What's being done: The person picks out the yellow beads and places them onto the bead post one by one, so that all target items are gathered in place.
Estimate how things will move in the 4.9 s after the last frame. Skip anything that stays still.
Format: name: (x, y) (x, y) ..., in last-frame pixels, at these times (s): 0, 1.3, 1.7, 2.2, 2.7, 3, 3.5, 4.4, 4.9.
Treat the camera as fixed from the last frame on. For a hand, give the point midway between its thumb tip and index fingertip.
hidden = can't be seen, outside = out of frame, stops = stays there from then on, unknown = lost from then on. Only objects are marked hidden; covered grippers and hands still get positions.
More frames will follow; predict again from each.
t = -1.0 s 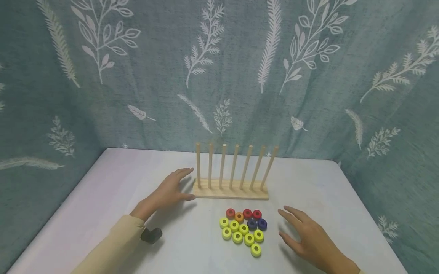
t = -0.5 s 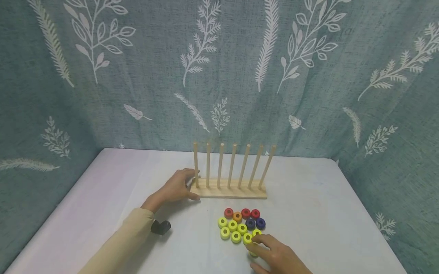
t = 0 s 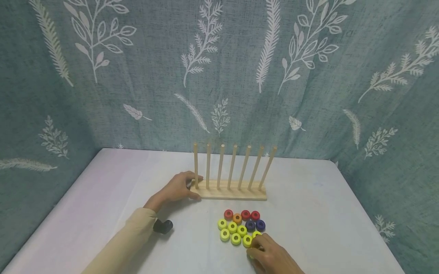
yellow ring bead: (252, 255) (279, 238) (283, 227) (283, 214) (278, 201) (273, 196) (264, 188) (244, 174) (235, 162)
right hand: (242, 259) (267, 241) (274, 230) (273, 215) (266, 204) (264, 202) (256, 195) (234, 180) (226, 169)

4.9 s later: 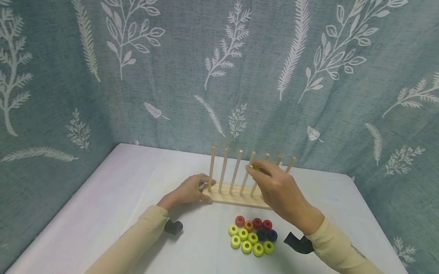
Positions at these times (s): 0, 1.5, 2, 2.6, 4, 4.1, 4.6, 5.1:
yellow ring bead: (252, 167) (226, 146) (226, 145) (220, 190) stops
right hand: (246, 174) (218, 151) (218, 149) (223, 165) (258, 250) (259, 252) (260, 253) (261, 255)

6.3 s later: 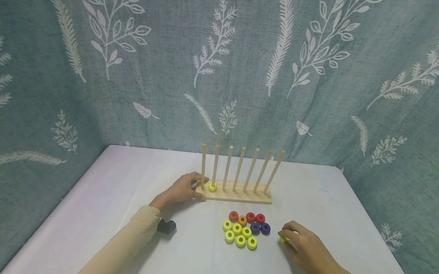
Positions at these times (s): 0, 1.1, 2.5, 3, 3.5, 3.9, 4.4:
yellow ring bead: (283, 239) (281, 212) hidden hidden hidden hidden (219, 158)
right hand: (273, 240) (273, 213) (243, 196) (234, 189) (223, 183) (219, 173) (210, 161)

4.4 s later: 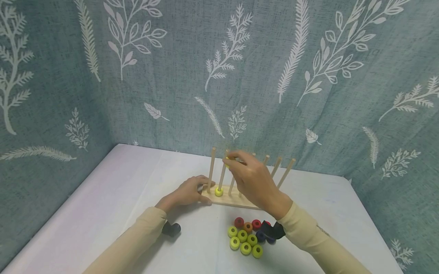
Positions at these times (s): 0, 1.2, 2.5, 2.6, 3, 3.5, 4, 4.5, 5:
yellow ring bead: (228, 162) (226, 150) (220, 188) stops
right hand: (221, 164) (218, 151) (261, 177) (265, 180) (273, 196) (279, 218) (272, 241) (254, 254) (248, 257)

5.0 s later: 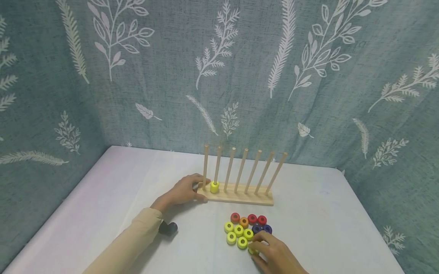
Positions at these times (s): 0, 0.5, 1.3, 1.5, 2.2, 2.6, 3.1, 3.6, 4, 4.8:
yellow ring bead: (253, 249) (257, 251) (276, 249) (280, 247) (286, 228) (281, 218) (271, 206) (259, 194) (252, 183) (226, 162)
right hand: (243, 252) (248, 253) (265, 251) (270, 248) (276, 229) (272, 220) (261, 209) (249, 197) (243, 186) (216, 166)

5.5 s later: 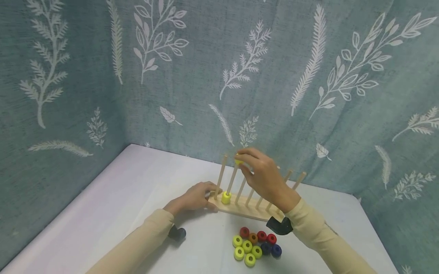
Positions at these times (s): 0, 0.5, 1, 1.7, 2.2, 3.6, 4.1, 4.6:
yellow ring bead: (239, 162) (229, 190) stops
right hand: (231, 162) (232, 160) (242, 177) (271, 203) (284, 225) (255, 260) (244, 261) (241, 262)

